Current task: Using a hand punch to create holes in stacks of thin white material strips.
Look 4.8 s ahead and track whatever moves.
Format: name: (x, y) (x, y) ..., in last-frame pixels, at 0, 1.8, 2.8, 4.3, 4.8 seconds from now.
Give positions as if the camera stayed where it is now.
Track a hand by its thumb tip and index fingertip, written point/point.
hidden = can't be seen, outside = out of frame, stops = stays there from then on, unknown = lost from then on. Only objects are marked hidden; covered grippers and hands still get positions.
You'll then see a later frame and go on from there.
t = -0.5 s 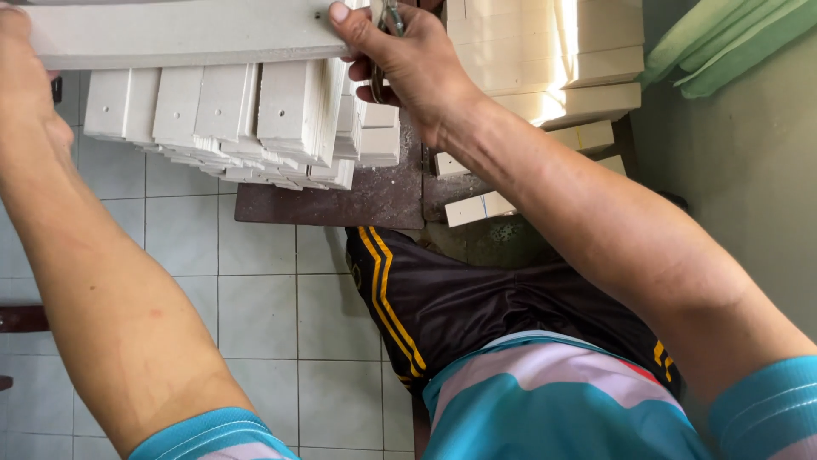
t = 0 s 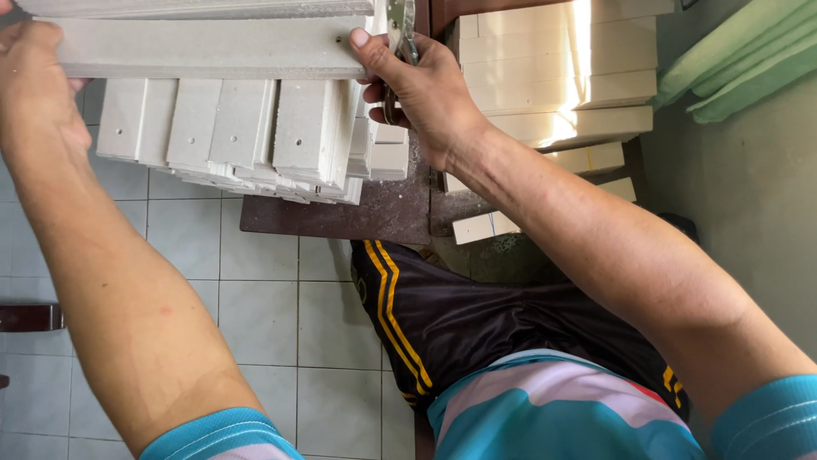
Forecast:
stack of white strips: (211, 47) (186, 47) stops
metal hand punch: (402, 57) (633, 205) (673, 226) (652, 234) (651, 234)
left hand: (49, 35)/outside (334, 196)/(321, 168) (477, 129)/(454, 129) (470, 128)/(452, 132) (481, 131)/(463, 134)
right hand: (357, 38)/(370, 54) (617, 213)/(609, 205) (661, 222)/(661, 223) (641, 229)/(642, 231) (640, 229)/(642, 232)

